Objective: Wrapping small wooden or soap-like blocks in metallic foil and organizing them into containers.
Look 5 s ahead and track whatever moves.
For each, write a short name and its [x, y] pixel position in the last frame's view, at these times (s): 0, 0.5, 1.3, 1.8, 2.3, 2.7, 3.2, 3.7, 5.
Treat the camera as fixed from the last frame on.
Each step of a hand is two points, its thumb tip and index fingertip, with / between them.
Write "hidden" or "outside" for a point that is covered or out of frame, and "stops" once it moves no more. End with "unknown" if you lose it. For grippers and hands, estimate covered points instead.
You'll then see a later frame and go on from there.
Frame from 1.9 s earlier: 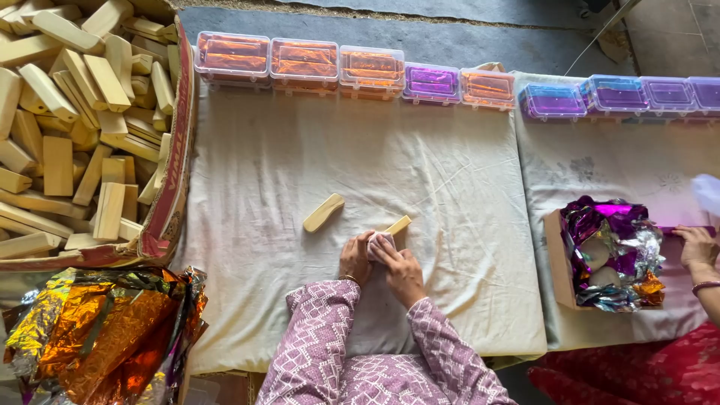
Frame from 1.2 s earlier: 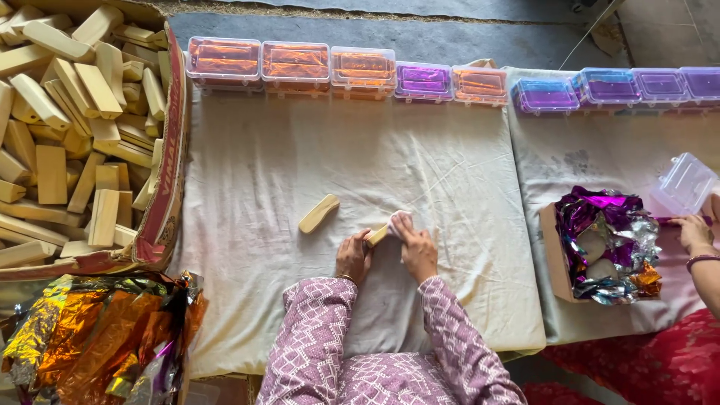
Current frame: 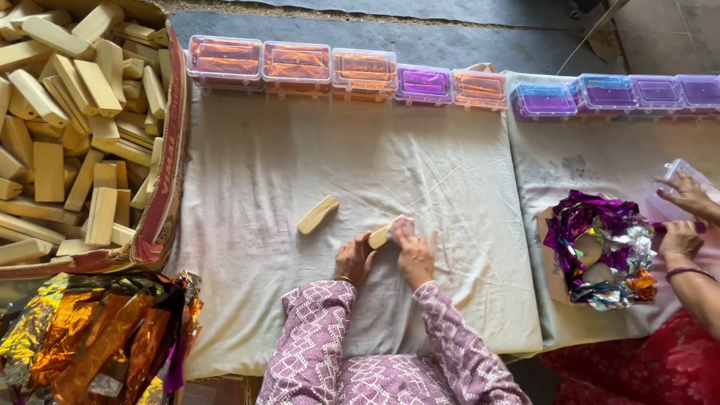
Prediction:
pale wooden block: [317, 214] [317, 214] [317, 214] [317, 214] [317, 214] [317, 214] [325, 211] [361, 231] [382, 232]
pink cloth: [401, 228] [385, 235] [398, 231] [403, 232] [446, 215] [447, 231] stops
left hand: [375, 252]/[366, 230] [374, 253]/[369, 226] [379, 253]/[369, 239] [373, 252]/[373, 240] [372, 243]/[367, 228] [368, 242]/[361, 225] [319, 222]/[308, 206] [333, 228]/[340, 230] [362, 247]/[363, 226]
right hand: [407, 248]/[397, 225] [400, 253]/[383, 228] [406, 247]/[392, 227] [411, 248]/[394, 227] [423, 230]/[443, 205] [392, 241]/[392, 221] [397, 245]/[399, 221] [387, 253]/[407, 215] [396, 241]/[392, 225]

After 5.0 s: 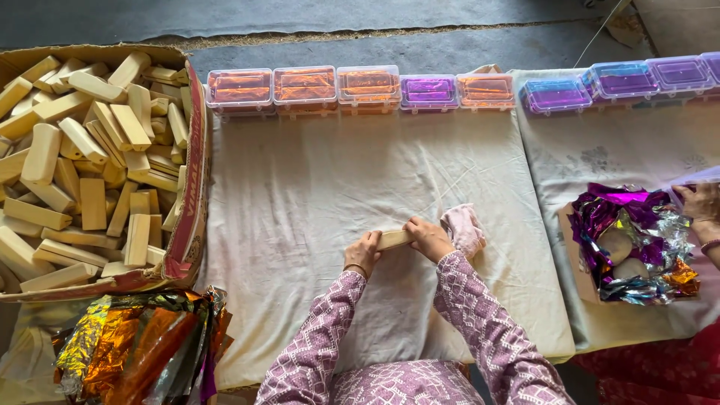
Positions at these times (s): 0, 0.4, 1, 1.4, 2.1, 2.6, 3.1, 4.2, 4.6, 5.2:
orange and silver foil sheet: hidden hidden hidden hidden hidden hidden [116, 376] [0, 380] [285, 232] [412, 273]
left hand: [380, 254]/[379, 233] [378, 251]/[377, 228] [378, 251]/[378, 234] [379, 249]/[352, 209] [143, 377]/[138, 392] [173, 383]/[180, 382] [132, 384]/[101, 387] [86, 338]/[92, 354] [325, 240]/[316, 245] [399, 247]/[414, 237]
right hand: [411, 245]/[406, 229] [411, 249]/[406, 232] [409, 248]/[405, 232] [403, 241]/[399, 197] [396, 244]/[402, 194] [395, 247]/[403, 198] [396, 247]/[403, 200] [403, 244]/[412, 197] [415, 246]/[437, 198] [471, 234]/[427, 212]

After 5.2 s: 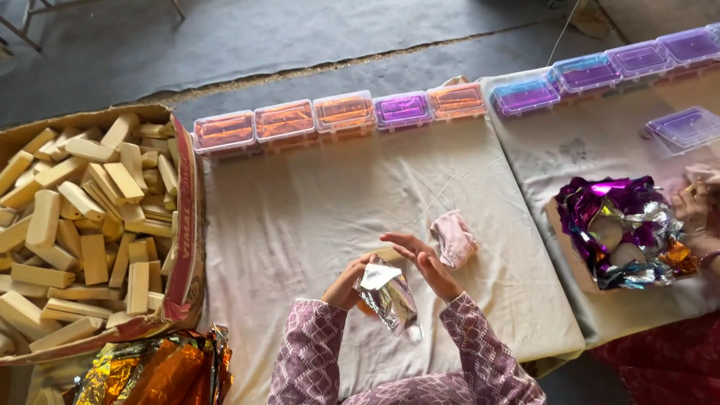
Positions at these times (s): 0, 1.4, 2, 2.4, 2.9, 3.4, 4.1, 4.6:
pale wooden block: [388, 254] hidden hidden hidden hidden hidden [385, 256] [425, 249]
orange and silver foil sheet: [385, 295] [371, 259] [369, 242] [364, 247] [364, 247] [362, 244] [344, 248] [351, 249]
left hand: [369, 271]/[383, 259] [350, 249]/[348, 251] [400, 298]/[363, 268] [376, 288]/[377, 276] [367, 285]/[377, 279] [364, 280]/[373, 265] [350, 291]/[352, 266] [391, 292]/[372, 260]
right hand: [421, 254]/[386, 235] [399, 276]/[391, 247] [395, 268]/[396, 233] [409, 244]/[396, 234] [417, 235]/[386, 238] [410, 235]/[391, 231] [397, 264]/[384, 246] [423, 263]/[428, 244]

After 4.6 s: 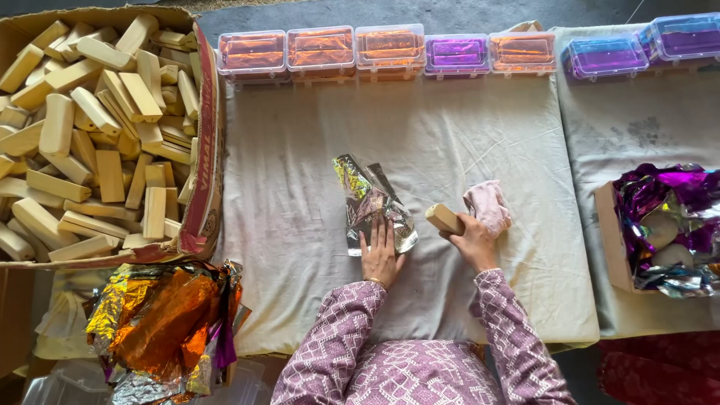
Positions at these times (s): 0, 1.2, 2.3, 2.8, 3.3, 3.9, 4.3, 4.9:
pale wooden block: [443, 223] [395, 236] [397, 246] [404, 248] [405, 249] [404, 247] [405, 247] [414, 244]
pale wooden block: [447, 217] [395, 229] [397, 239] [403, 238] [404, 239] [404, 236] [405, 237] [413, 235]
orange and silver foil sheet: [372, 207] [396, 208] stops
left hand: [403, 255]/[389, 220] [373, 262]/[363, 249] [396, 250]/[388, 223] [389, 257]/[385, 227] [381, 258]/[391, 231] [381, 257]/[388, 230] [384, 257]/[388, 232] [403, 265]/[405, 236]
right hand: [444, 233]/[453, 214] [408, 243]/[405, 223] [410, 251]/[402, 231] [414, 257]/[405, 228] [418, 256]/[411, 230] [423, 254]/[412, 228] stops

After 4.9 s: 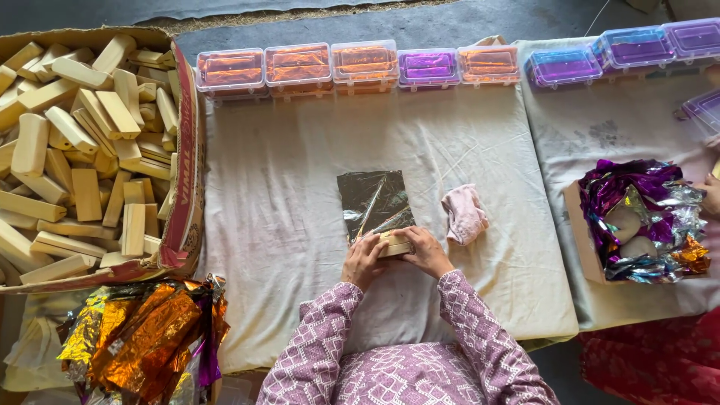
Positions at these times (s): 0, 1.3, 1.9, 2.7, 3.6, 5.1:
left hand: [385, 270]/[385, 241] [385, 241]/[382, 230] [382, 233]/[381, 228] [353, 244]/[351, 231] [375, 243]/[378, 230] [383, 233]/[374, 214]
right hand: [404, 257]/[393, 231] [400, 239]/[395, 229] [398, 233]/[398, 228] [398, 233]/[397, 228] [390, 239]/[394, 218] [395, 235]/[388, 215]

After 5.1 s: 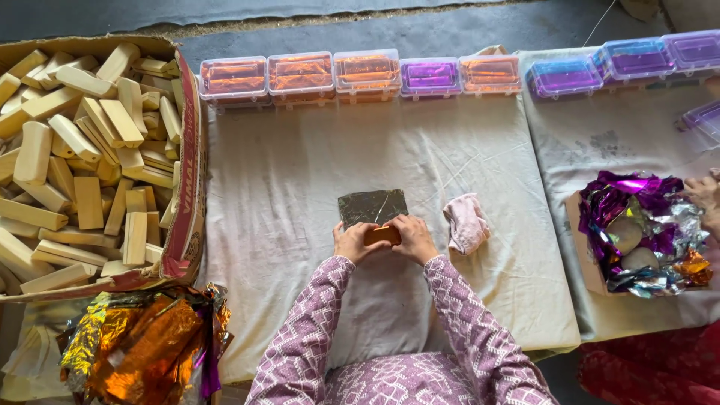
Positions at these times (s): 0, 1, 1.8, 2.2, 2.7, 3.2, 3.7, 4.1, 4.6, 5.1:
orange and silver foil sheet: [375, 219] [376, 223] [382, 230] [383, 225] [387, 231] [379, 235] stops
left hand: [382, 243]/[373, 223] [368, 230]/[360, 216] [366, 229]/[366, 225] [366, 229]/[365, 226] [369, 227]/[367, 224] [364, 228]/[367, 225] [361, 231]/[369, 226] [367, 240]/[368, 228] [364, 233]/[368, 227] [364, 228]/[367, 226]
right hand: [394, 245]/[387, 225] [394, 246]/[391, 223] [388, 247]/[405, 198] [392, 224]/[417, 178] [409, 220]/[411, 215] [405, 230]/[399, 226] [392, 239]/[390, 225] [392, 238]/[391, 227] [397, 233]/[391, 224] [399, 235]/[391, 220]

